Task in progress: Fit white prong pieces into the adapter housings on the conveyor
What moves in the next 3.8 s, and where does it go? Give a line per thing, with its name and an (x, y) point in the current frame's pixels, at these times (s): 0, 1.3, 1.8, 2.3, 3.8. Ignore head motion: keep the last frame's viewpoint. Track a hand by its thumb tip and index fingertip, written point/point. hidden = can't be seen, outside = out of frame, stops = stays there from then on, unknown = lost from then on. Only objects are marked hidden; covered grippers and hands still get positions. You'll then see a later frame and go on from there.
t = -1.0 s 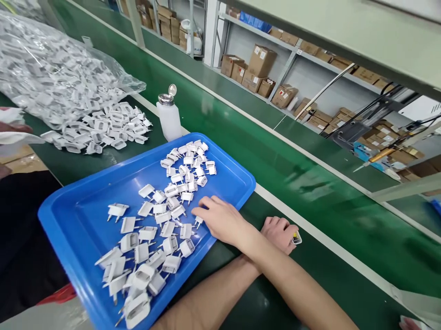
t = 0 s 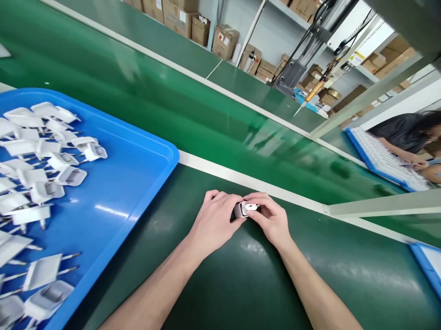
white two-pin prong piece: (250, 208) (246, 209) (328, 233) (421, 298) hidden
white adapter housing: (239, 210) (237, 211) (319, 232) (400, 289) hidden
white adapter housing: (3, 50) (3, 50) (3, 50) (3, 50) (204, 143)
left hand: (242, 213)/(243, 207) (242, 215)/(241, 209) (241, 220)/(243, 205) (240, 218)/(242, 208) (229, 211)/(229, 201)
right hand: (247, 211)/(247, 203) (242, 212)/(244, 209) (328, 234)/(329, 231) (364, 203)/(389, 189) (180, 144)/(176, 139)

